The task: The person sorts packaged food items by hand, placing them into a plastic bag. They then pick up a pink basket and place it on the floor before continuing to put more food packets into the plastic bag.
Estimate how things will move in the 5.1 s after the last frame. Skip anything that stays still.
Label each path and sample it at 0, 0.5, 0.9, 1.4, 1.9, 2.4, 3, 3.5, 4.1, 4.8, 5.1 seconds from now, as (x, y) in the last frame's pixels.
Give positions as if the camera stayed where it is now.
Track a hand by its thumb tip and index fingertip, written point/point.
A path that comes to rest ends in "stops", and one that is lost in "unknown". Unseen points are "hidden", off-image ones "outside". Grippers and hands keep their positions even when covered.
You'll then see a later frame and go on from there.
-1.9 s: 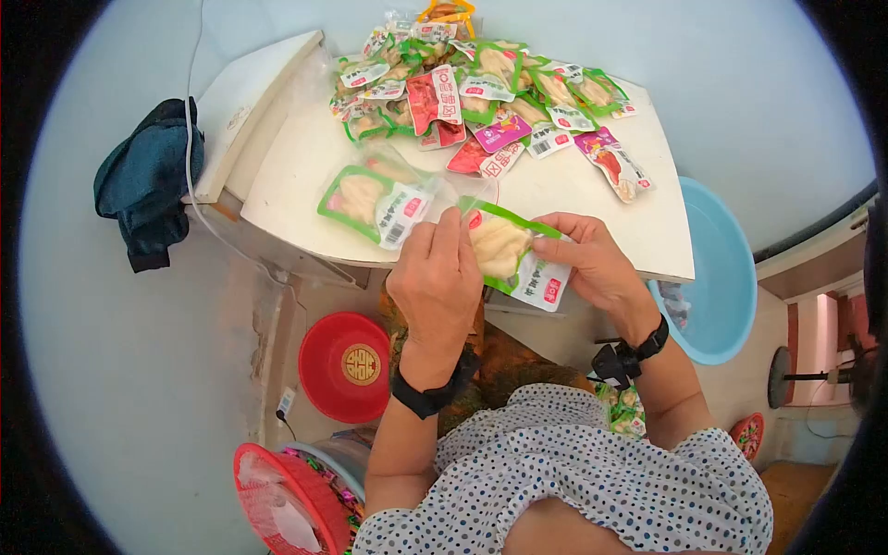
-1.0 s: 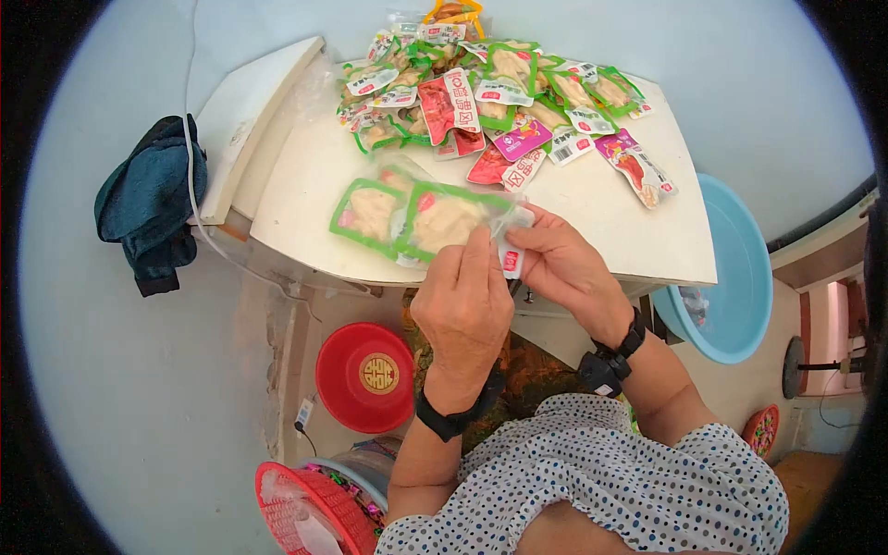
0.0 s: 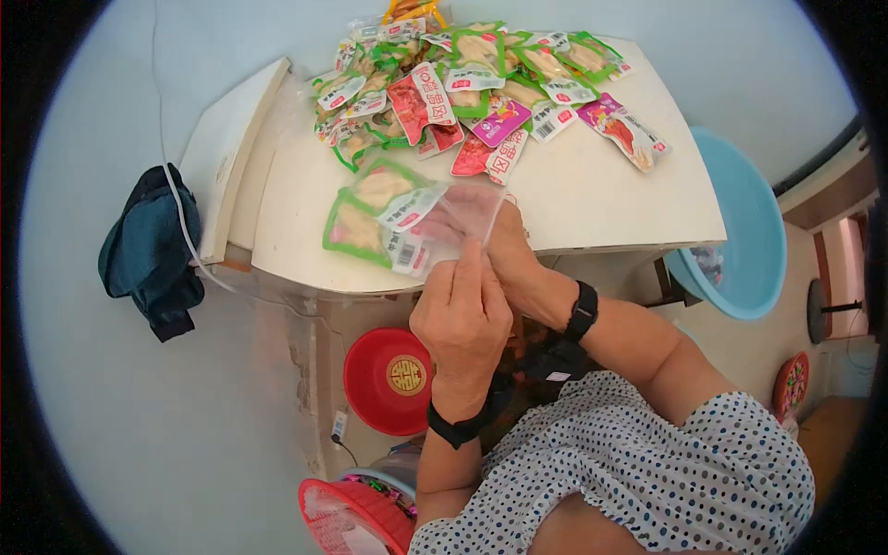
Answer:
clear zip bag with green snack packets: (413, 219) (424, 225) (424, 223) (449, 371) (459, 388) (449, 380) (470, 385) (476, 397) (440, 413) (475, 410) (474, 415)
green snack packet: (394, 196) (412, 192) (409, 196) (473, 354) hidden hidden hidden hidden hidden hidden hidden
left hand: (479, 258)/(472, 239) (476, 310)/(465, 273) (454, 292)/(458, 255) (386, 452)/(391, 428) (365, 446)/(382, 437) (340, 447)/(369, 427) (452, 405)/(425, 388) (474, 417)/(461, 415) (377, 464)/(358, 463) (487, 444)/(461, 443) (477, 455)/(459, 450)
right hand: (450, 197)/(441, 197) (548, 198)/(535, 174) (514, 199)/(497, 185) (538, 363)/(539, 347) (520, 339)/(527, 342) (508, 329)/(498, 329) (500, 369)/(501, 363) (500, 407)/(499, 397) (516, 411)/(516, 404) (516, 423)/(520, 415) (527, 429)/(530, 419)

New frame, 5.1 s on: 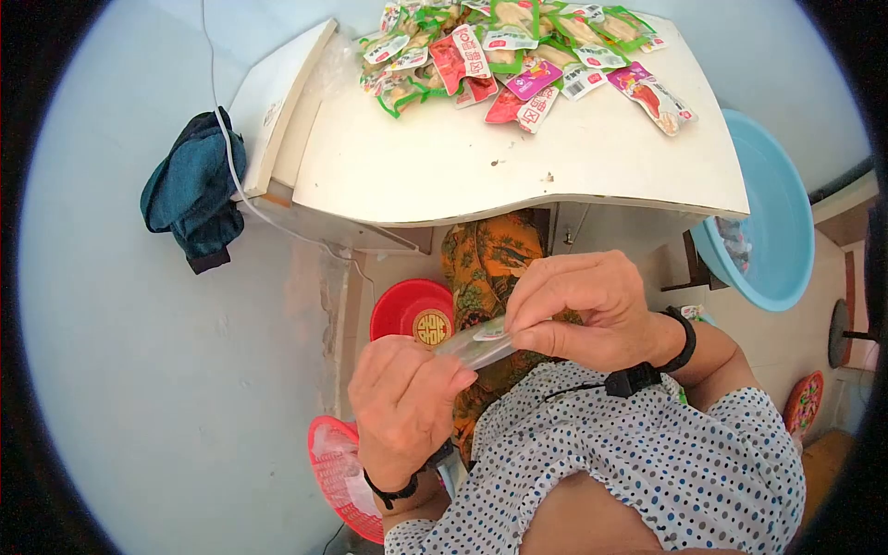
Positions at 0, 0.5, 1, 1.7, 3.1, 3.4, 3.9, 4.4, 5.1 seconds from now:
clear zip bag with green snack packets: (479, 343) (493, 344) (479, 333) (491, 366) (751, 220) (759, 220) stops
left hand: (471, 373)/(452, 361) (472, 374)/(453, 367) (460, 300)/(455, 304) (479, 324)/(477, 336) (501, 303)/(501, 318) (501, 300)/(501, 316) (488, 305)/(489, 319) (349, 151)/(341, 135) (333, 71)/(333, 74)
right hand: (518, 343)/(522, 332) (515, 377)/(481, 321) (535, 371)/(518, 351) (540, 343)/(523, 334) (767, 255)/(772, 247) (798, 191)/(790, 185) (554, 54)/(537, 60) (490, 60)/(474, 68) (494, 47)/(476, 59)

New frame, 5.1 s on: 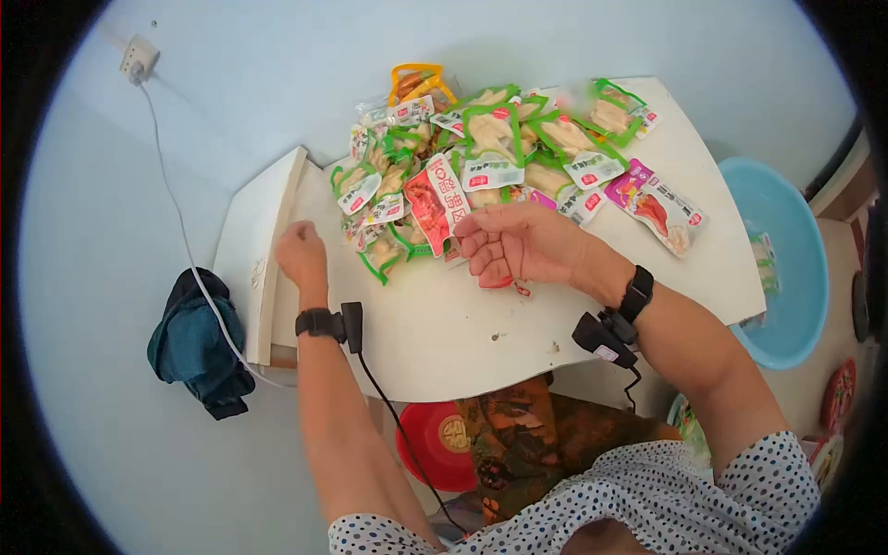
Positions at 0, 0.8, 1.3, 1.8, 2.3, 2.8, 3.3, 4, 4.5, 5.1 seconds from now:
clear zip bag with red seal: hidden (417, 350) (454, 332) (443, 341) (431, 325) (423, 332) (419, 342) (424, 339) (411, 332) (385, 346)
left hand: (307, 224)/(308, 225) (356, 377)/(312, 328) (374, 391)/(389, 373) (362, 375)/(371, 365) (372, 377)/(372, 369) (336, 380)/(309, 376) (487, 324)/(464, 324) (475, 329)/(472, 333) (453, 330)/(463, 334) (440, 342)/(420, 336)
right hand: (482, 215)/(464, 233) (480, 302)/(457, 319) (490, 194)/(488, 204) (470, 231)/(478, 246) (472, 228)/(483, 241) (461, 261)/(473, 272) (449, 279)/(467, 285) (457, 305)/(458, 301) (456, 297)/(458, 300) (454, 295)/(460, 294)

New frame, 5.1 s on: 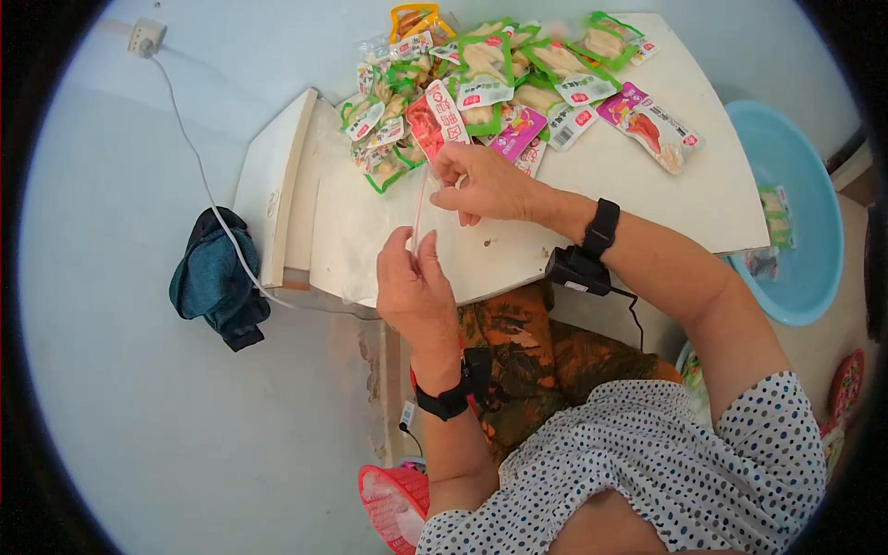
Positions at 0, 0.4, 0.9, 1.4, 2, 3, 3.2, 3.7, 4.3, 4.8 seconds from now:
clear zip bag with red seal: (375, 243) (383, 226) (380, 227) (372, 237) (382, 242) (415, 243) (408, 241) (403, 247) (414, 243) (416, 244)
green snack packet: (484, 69) (484, 69) (484, 69) (486, 70) (578, 146) (481, 252) (421, 254) (398, 268) stops
left hand: (425, 239)/(407, 232) (411, 240)/(407, 235) (418, 233)/(415, 228) (415, 233)/(413, 229) (421, 232)/(421, 232) (450, 247)/(446, 244) (453, 245)/(447, 242) (447, 240)/(441, 233) (449, 231)/(443, 224) (453, 232)/(447, 224)
right hand: (441, 196)/(448, 197) (440, 191)/(430, 188) (486, 94)/(491, 89) (514, 88)/(519, 99) (599, 153)/(601, 132) (504, 247)/(482, 217) (477, 257)/(454, 211) (447, 247)/(441, 238) (481, 241)/(470, 234) (565, 120)/(573, 76)

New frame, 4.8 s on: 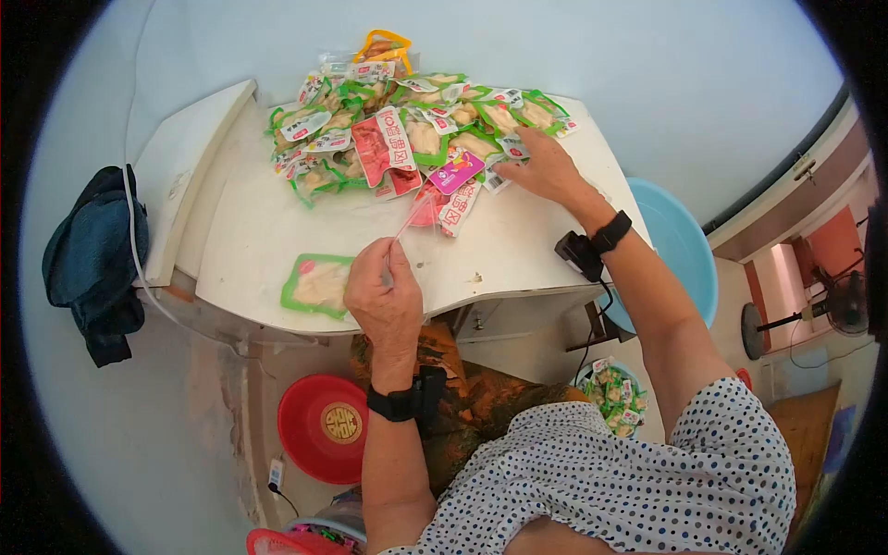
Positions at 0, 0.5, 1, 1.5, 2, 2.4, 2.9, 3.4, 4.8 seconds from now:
green snack packet: (502, 122) (510, 115) (503, 219) (499, 225) (499, 250) (445, 248) (370, 228) (350, 228) (348, 231)
green snack packet: (423, 137) (423, 137) (423, 137) (423, 137) (423, 137) (423, 137) (423, 137) (423, 137) (441, 157)
left hand: (394, 245)/(385, 238) (394, 245)/(386, 240) (396, 245)/(387, 239) (395, 247)/(386, 240) (398, 246)/(390, 236) (405, 247)/(400, 232) (410, 246)/(404, 233) (409, 242)/(405, 231) (399, 243)/(393, 234)
right hand: (503, 166)/(516, 131) (518, 139)/(525, 133) (553, 248)/(548, 225) (527, 244)/(545, 221) (537, 235)/(536, 227) (468, 247)/(456, 226) (409, 246)/(390, 225) (398, 237)/(390, 236) (466, 156)/(475, 164)

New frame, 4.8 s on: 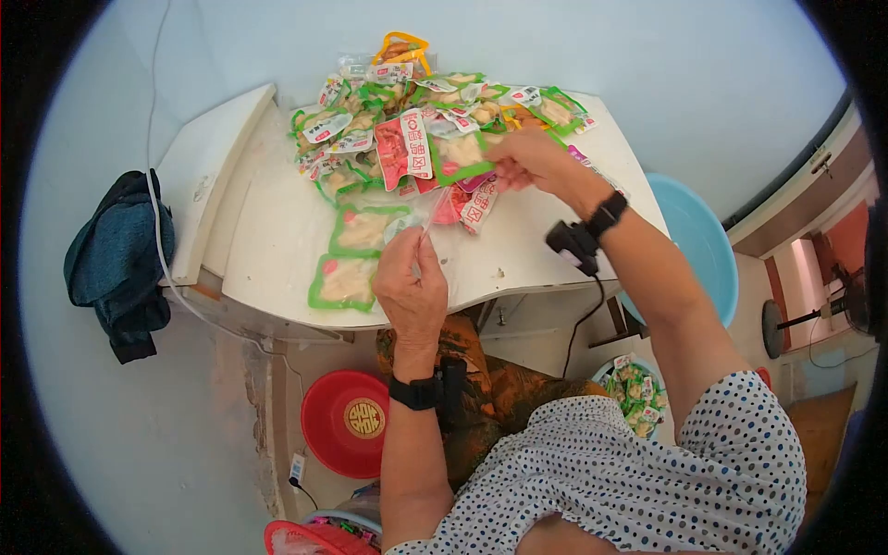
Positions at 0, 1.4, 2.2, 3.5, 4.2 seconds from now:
green snack packet: (462, 155) (548, 211) (502, 249) (369, 226) (382, 222)
right hand: (486, 154)/(495, 161) (559, 209)/(569, 183) (528, 244)/(514, 219) (412, 222)/(404, 220) (429, 234)/(411, 240)

